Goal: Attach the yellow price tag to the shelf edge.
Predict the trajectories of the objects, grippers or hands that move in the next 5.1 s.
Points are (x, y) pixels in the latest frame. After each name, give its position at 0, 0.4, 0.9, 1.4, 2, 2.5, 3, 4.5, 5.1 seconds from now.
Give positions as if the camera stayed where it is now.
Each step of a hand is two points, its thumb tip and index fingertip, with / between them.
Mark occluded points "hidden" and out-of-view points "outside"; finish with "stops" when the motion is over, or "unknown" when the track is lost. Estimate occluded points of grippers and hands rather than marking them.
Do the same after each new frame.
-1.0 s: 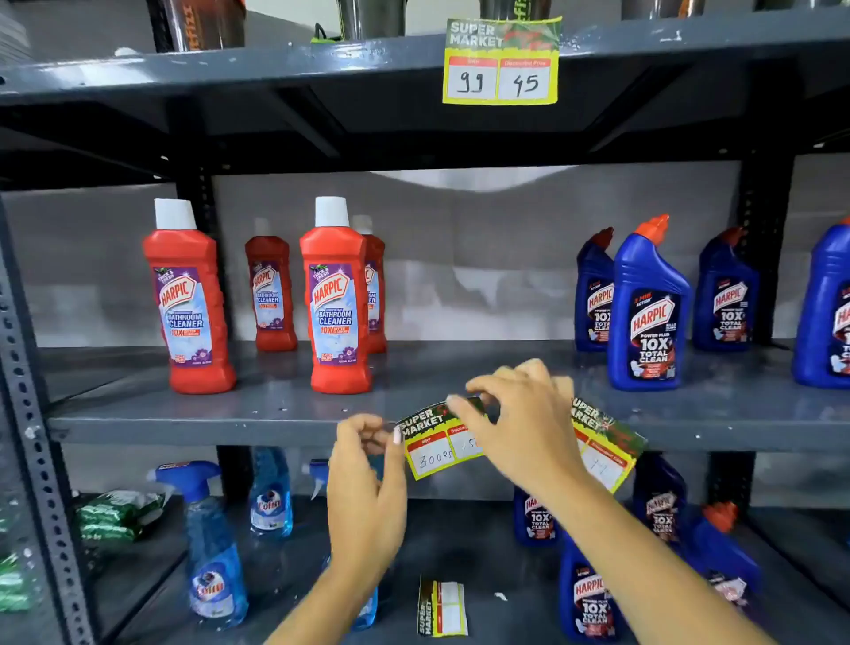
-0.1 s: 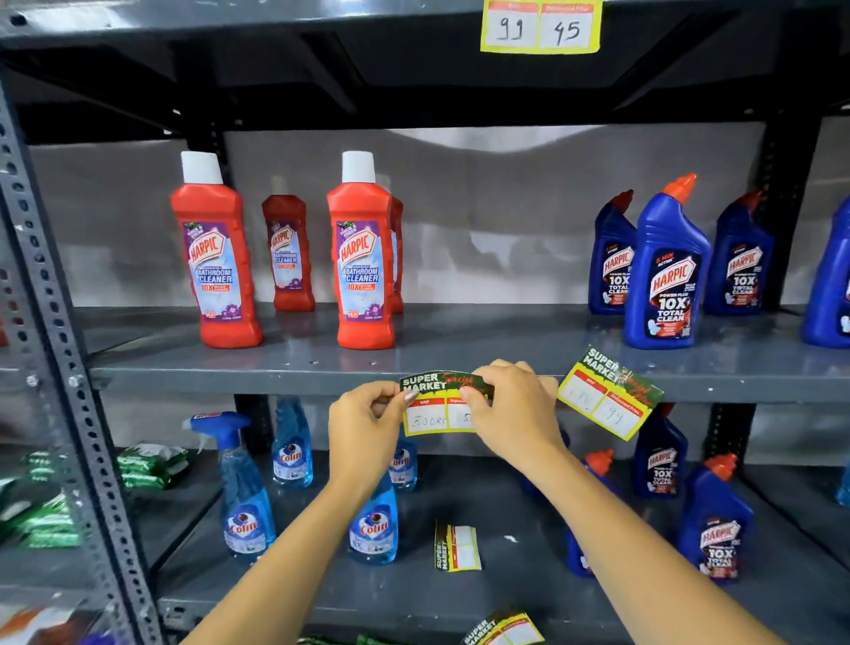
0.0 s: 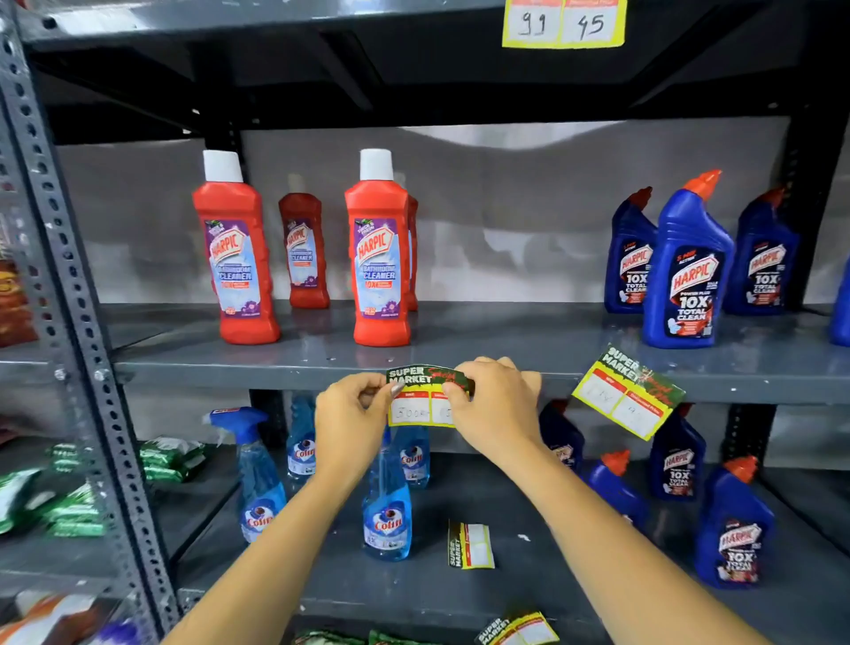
yellow price tag marked 300/150: (428, 396) (320, 389) (329, 389) (326, 389) (313, 388) stops
yellow price tag marked 198/99: (628, 394) (628, 394) (628, 394) (628, 394) (621, 394) (756, 407) (808, 401) stops
yellow price tag: (518, 630) (518, 630) (518, 630) (518, 630) (518, 630) (518, 630) hidden (509, 632) outside
left hand: (395, 383)/(396, 399) (291, 373)/(283, 389) (296, 373)/(276, 388) (324, 366)/(292, 342) (602, 363)/(591, 376) (744, 415)/(700, 420) (785, 389)/(751, 400) outside outside
right hand: (450, 371)/(450, 370) (344, 371)/(347, 386) (343, 380)/(380, 390) (437, 371)/(449, 387) (638, 404)/(632, 391) (780, 391)/(772, 410) (836, 386)/(828, 399) (536, 622)/(533, 612) outside

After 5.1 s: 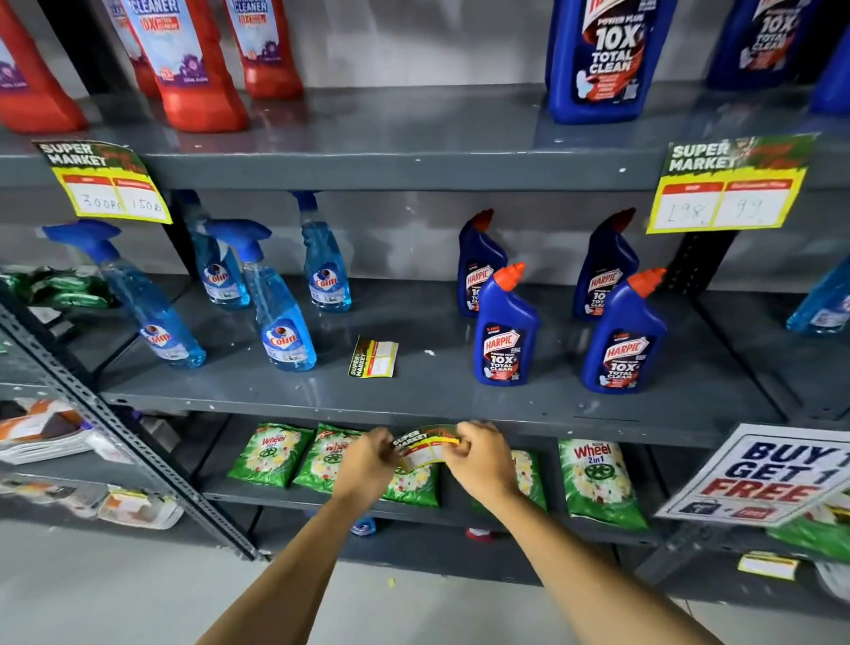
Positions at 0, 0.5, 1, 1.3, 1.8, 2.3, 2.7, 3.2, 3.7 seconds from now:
yellow price tag: (425, 447) (571, 440) stops
yellow price tag: (373, 358) (373, 358) (373, 358) (373, 358) (373, 358) (375, 360) (372, 352) (272, 429) (252, 421)
left hand: (392, 452)/(388, 462) (542, 435)/(531, 447) (547, 428)/(533, 445) (548, 430)/(530, 447) (376, 391)/(380, 391) (357, 378)/(361, 386) (353, 366)/(353, 371) (270, 430)/(265, 423) (258, 412)/(247, 413)
right hand: (446, 445)/(467, 457) (583, 447)/(609, 466) (584, 438)/(613, 469) (591, 436)/(628, 467) (432, 359)/(435, 368) (378, 341)/(386, 336) (386, 339)/(388, 346) (290, 439)/(293, 436) (270, 415)/(284, 419)

